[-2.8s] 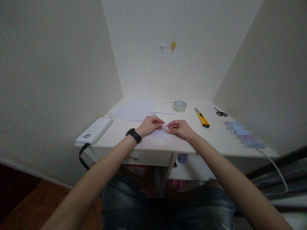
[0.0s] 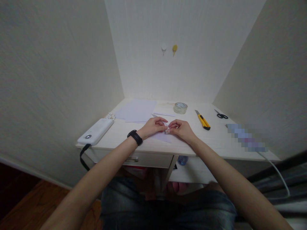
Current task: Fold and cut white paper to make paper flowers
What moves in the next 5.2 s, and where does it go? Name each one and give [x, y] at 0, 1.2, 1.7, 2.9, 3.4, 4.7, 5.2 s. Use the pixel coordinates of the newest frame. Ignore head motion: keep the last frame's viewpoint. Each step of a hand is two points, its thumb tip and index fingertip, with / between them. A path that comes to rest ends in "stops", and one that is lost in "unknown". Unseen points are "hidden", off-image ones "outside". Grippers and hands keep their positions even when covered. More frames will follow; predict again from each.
folded white paper pinwheel flower: [165, 132] [161, 127] [161, 127] [164, 124] [165, 125] stops
left hand: [168, 129]/[168, 123] [157, 118]/[157, 113] [152, 119]/[151, 116] [160, 119]/[159, 117] [164, 124]/[163, 118] [165, 127]/[165, 118] [165, 127]/[166, 119]

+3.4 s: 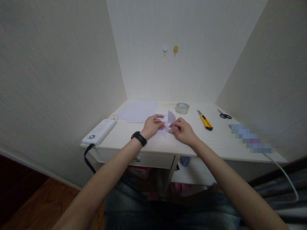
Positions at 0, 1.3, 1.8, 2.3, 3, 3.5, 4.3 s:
left hand: [166, 124]/[165, 118] [167, 127]/[167, 119] [167, 127]/[168, 119] [167, 128]/[167, 120] [166, 126]/[167, 121] [168, 122]/[167, 116] [157, 125]/[158, 116]
right hand: [170, 130]/[169, 128] [169, 132]/[168, 127] [169, 132]/[169, 128] [169, 133]/[169, 128] [171, 127]/[173, 121] [170, 127]/[169, 123] [169, 126]/[167, 126]

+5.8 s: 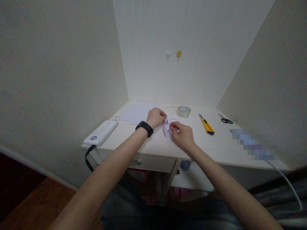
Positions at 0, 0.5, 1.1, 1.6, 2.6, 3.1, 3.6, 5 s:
folded white paper pinwheel flower: [167, 127] [170, 124] [172, 124] [172, 123] [172, 121] [172, 122] [172, 122] [172, 125]
right hand: [171, 127]/[169, 126] [173, 126]/[174, 124] [176, 126]/[175, 125] stops

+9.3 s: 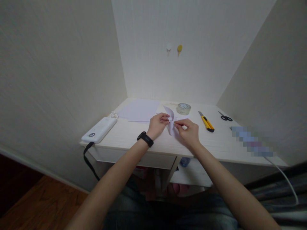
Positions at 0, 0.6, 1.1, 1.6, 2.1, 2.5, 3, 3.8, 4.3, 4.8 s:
left hand: [169, 123]/[170, 118] [169, 123]/[169, 119] [169, 121]/[170, 119] [169, 121]/[170, 119] [170, 121]/[171, 120] [169, 123]/[172, 121] [168, 123]/[172, 122] [170, 123]/[172, 121] [170, 122]/[171, 118] [167, 124]/[167, 125]

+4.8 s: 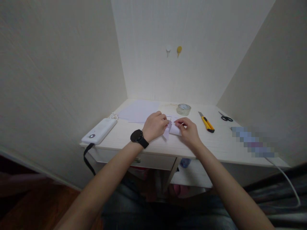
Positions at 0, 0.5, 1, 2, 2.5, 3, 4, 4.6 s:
folded white paper pinwheel flower: [172, 128] [173, 129] [173, 130] [173, 132] [171, 128] [171, 125] [174, 118] [173, 119]
left hand: [167, 124]/[167, 125] [170, 128]/[168, 129] [170, 128]/[168, 130] [169, 129]/[169, 129] [168, 125]/[170, 122] [161, 127]/[159, 132] [171, 116]/[173, 127] [171, 118]/[169, 129]
right hand: [177, 123]/[174, 124] [175, 124]/[173, 124] [175, 125]/[174, 124] [177, 130]/[170, 124] [173, 123]/[172, 125] [178, 121]/[179, 121] [179, 128]/[174, 125] [175, 127]/[174, 126]

